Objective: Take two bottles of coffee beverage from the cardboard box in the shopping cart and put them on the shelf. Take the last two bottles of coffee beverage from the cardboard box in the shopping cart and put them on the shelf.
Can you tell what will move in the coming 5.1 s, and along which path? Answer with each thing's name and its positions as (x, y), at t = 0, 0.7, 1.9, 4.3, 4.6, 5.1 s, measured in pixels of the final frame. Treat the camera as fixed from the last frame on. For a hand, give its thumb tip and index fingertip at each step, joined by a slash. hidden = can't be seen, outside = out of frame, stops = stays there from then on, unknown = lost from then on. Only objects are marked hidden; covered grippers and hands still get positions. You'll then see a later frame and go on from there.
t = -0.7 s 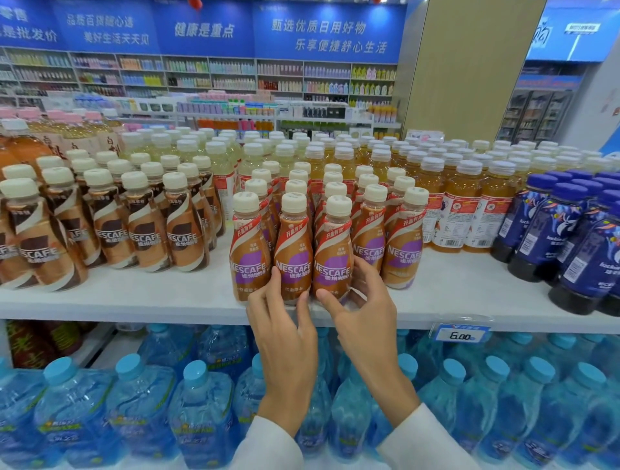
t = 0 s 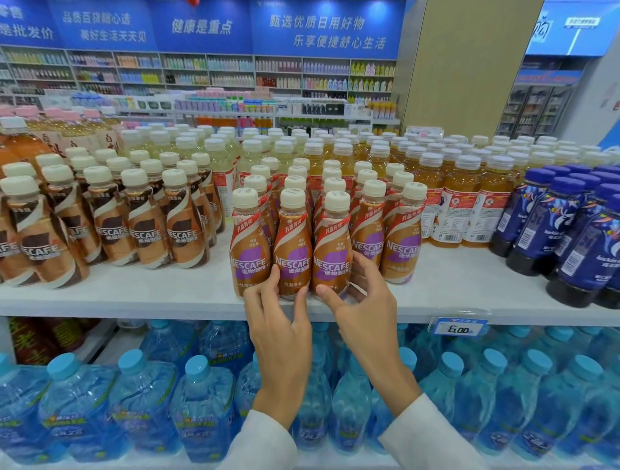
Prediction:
left hand: (305, 290)/(277, 268) (304, 291)/(276, 269) outside unknown
right hand: (316, 287)/(346, 251) (318, 287)/(349, 251) outside unknown

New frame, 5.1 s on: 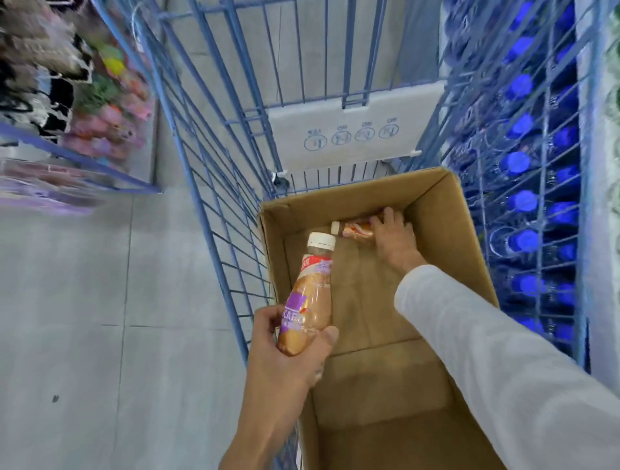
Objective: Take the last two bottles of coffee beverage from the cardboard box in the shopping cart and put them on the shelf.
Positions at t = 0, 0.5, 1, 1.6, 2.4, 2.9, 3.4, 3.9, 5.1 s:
Nescafe coffee bottle with purple label: (307, 296) (365, 373) hidden hidden hidden hidden hidden hidden hidden
Nescafe coffee bottle with purple label: (362, 230) (390, 302) hidden hidden hidden hidden hidden hidden hidden
left hand: (338, 331)/(295, 309) (399, 390)/(338, 337) unknown
right hand: (376, 239)/(373, 218) (369, 318)/(399, 304) unknown

